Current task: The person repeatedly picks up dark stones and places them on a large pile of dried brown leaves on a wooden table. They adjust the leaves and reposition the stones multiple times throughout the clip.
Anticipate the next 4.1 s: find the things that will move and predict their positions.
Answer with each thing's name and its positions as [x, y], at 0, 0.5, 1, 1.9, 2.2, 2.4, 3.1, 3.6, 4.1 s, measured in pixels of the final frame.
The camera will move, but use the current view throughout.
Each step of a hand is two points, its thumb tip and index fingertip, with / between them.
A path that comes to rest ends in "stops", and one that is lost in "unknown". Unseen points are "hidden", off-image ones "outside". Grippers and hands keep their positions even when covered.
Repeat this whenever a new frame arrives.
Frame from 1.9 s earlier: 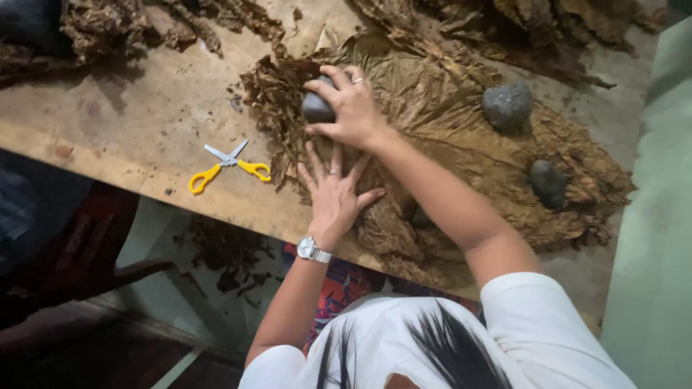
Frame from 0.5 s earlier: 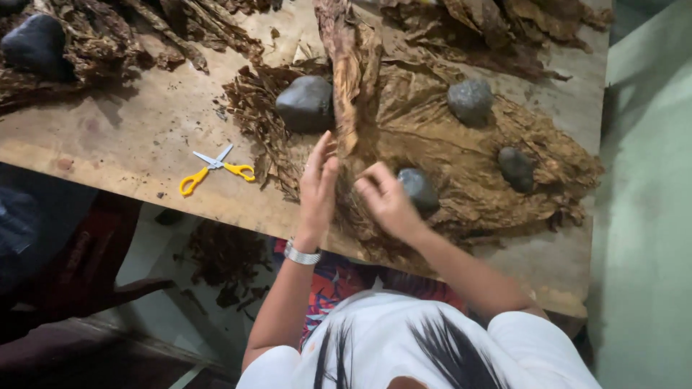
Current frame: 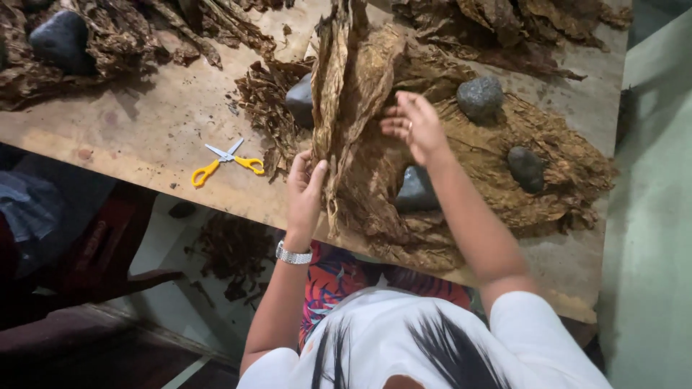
large golden-brown dried leaf: [348, 108] [359, 92] [439, 56] [418, 158] [401, 145] [391, 142] [392, 139] [416, 151] [400, 151]
left hand: [322, 165]/[320, 151] [345, 136]/[342, 117] [405, 63]/[406, 34] [349, 165]/[372, 148] [348, 173]/[372, 146] [348, 172]/[368, 144] [342, 169]/[358, 158] [352, 162]/[360, 149] [357, 174]/[363, 157]
right hand: [402, 88]/[397, 92] [391, 50]/[399, 53] unknown

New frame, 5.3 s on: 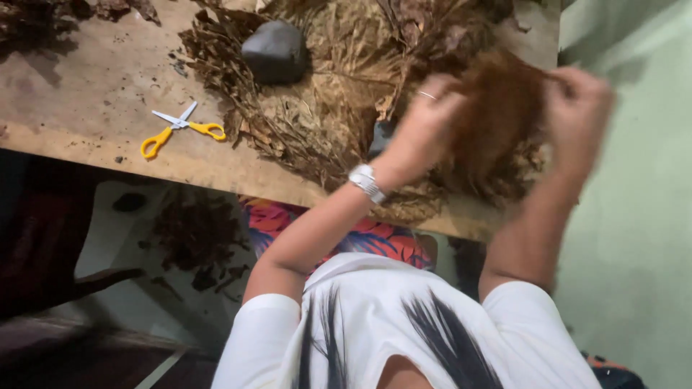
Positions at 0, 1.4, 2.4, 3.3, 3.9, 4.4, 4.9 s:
large dark blocky stone: [275, 53] [286, 61] [408, 10] [373, 26] [276, 39] [280, 30] [281, 38]
large golden-brown dried leaf: [492, 119] [410, 136] [416, 120] [399, 105] [396, 85] [405, 84] [412, 83]
left hand: [472, 122]/[483, 105] [379, 160]/[382, 116] [367, 146]/[359, 95] [349, 98]/[335, 54] [286, 83]/[261, 45] [284, 77]/[254, 39] [284, 91]/[267, 63]
right hand: [571, 80]/[558, 75] [277, 42]/[277, 34] outside/[385, 10] [357, 31]/[348, 5] [267, 47]/[259, 8] [273, 56]/[261, 8] [276, 63]/[266, 15]

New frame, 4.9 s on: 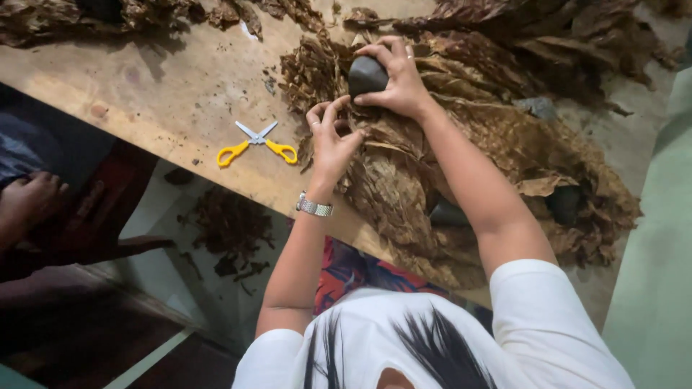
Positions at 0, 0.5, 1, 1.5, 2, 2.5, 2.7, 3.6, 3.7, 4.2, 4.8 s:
large dark blocky stone: [369, 79] [378, 81] [395, 94] stops
dark triangular stone: [447, 213] [447, 213] [447, 213] [447, 213] [447, 213] [440, 218] [445, 220] [512, 245] [513, 225] [451, 204] [457, 196]
large golden-brown dried leaf: [492, 151] [496, 154] [483, 164] [473, 154] [475, 155] [476, 160] [468, 159] [450, 167] [450, 165] [458, 155] [456, 148]
left hand: [358, 128]/[348, 99] [354, 139]/[353, 109] [422, 164]/[422, 165] [416, 191]/[419, 195] [449, 198]/[447, 193] [454, 203]/[458, 209] [449, 208]/[456, 211] [413, 221]/[417, 223] [412, 220]/[423, 220] [422, 211]/[424, 218] [420, 212]/[420, 201]
right hand: [357, 101]/[359, 54] [378, 103]/[382, 47] [447, 224]/[457, 214] [496, 207]/[497, 205] [473, 224]/[491, 220] [438, 224]/[457, 222] [432, 222]/[453, 216] [498, 266]/[521, 210] [493, 230]/[518, 185] [449, 224]/[447, 174] [461, 213]/[452, 169]

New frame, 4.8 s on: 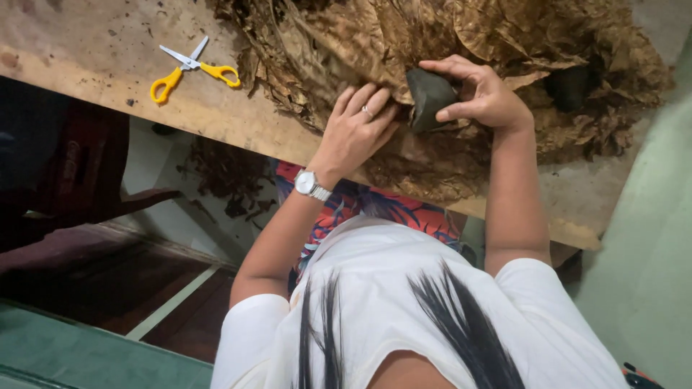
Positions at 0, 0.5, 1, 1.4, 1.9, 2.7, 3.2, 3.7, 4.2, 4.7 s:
dark triangular stone: [430, 99] [415, 119] [420, 124] [419, 123] [423, 126] [392, 90] [420, 89] [399, 94] [404, 98] [413, 109]
large golden-brown dried leaf: [432, 38] [454, 45] [454, 45] [454, 45] [452, 45] [464, 56] [472, 46] [452, 44] [441, 42] [471, 33]
left hand: [390, 126]/[389, 112] [372, 107]/[345, 88] [330, 114]/[337, 96] [369, 122]/[380, 99] [410, 153]/[436, 103] [397, 99]/[401, 52] [415, 127]/[421, 62] [321, 99]/[314, 70] [288, 38]/[292, 25] [348, 4]/outside
right hand: [436, 119]/[423, 66] [409, 150]/[409, 89] [402, 149]/[412, 91] [532, 83]/[543, 95] [498, 97]/[497, 115] [441, 139]/[438, 136] [430, 168]/[423, 155] [401, 128]/[408, 97] [374, 137]/[386, 87] [432, 118]/[462, 65]

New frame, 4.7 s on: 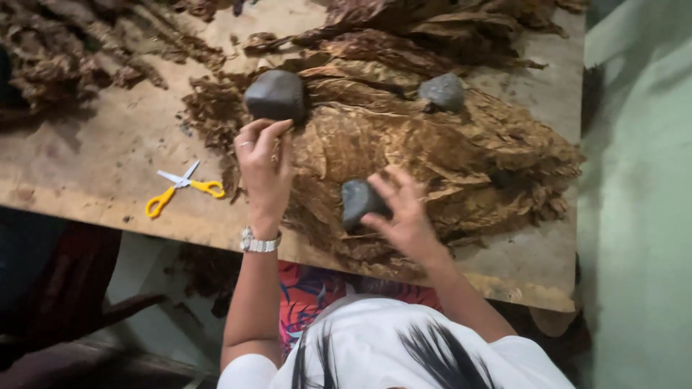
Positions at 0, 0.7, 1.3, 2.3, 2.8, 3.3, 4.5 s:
large golden-brown dried leaf: [395, 146] [402, 157] [439, 140] [424, 152] [428, 149] [418, 152] [401, 159]
left hand: [297, 138]/[300, 124] [449, 174]/[447, 160] [465, 188]/[458, 191] [461, 205]/[491, 157] [458, 203]/[489, 149] [485, 199]/[491, 142] [493, 172]/[503, 165]
right hand: [379, 210]/[393, 169] [513, 182]/[512, 171] [554, 123]/[558, 115] [570, 124]/[567, 122] [575, 132]/[586, 140] [585, 119]/[589, 136] [496, 161]/[512, 152]

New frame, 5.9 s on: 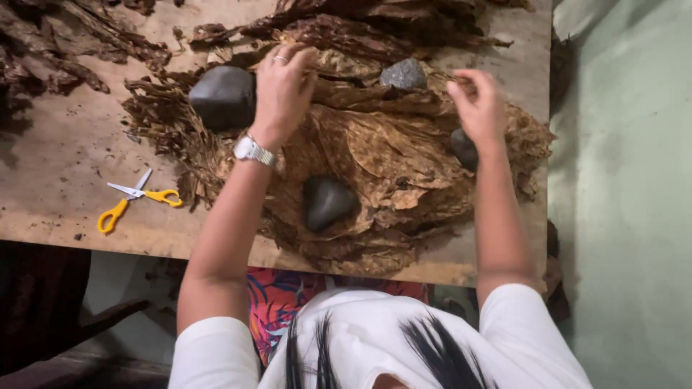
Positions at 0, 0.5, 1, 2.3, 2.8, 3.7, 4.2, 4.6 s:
speckled grey stone: [403, 75] [401, 73] [413, 74] [350, 59] [344, 69] stops
large golden-brown dried leaf: [373, 157] [366, 142] [361, 142] [364, 149] [353, 149] [344, 150] stops
dark brown dried leaf: [373, 38] [373, 38] [373, 38] [373, 38] [373, 38] outside [420, 4] [451, 10]
left hand: [313, 81]/[311, 53] [319, 91]/[307, 57] [320, 67]/[314, 71] [306, 16]/[311, 20] [288, 18]/[290, 20] [312, 20]/[315, 19] unknown
right hand: [443, 82]/[447, 73] [396, 85]/[409, 66] [410, 69]/[424, 53] [342, 77]/[352, 33] [340, 92]/[347, 50] [339, 91]/[337, 52] [352, 46]/[368, 14] [517, 9]/outside

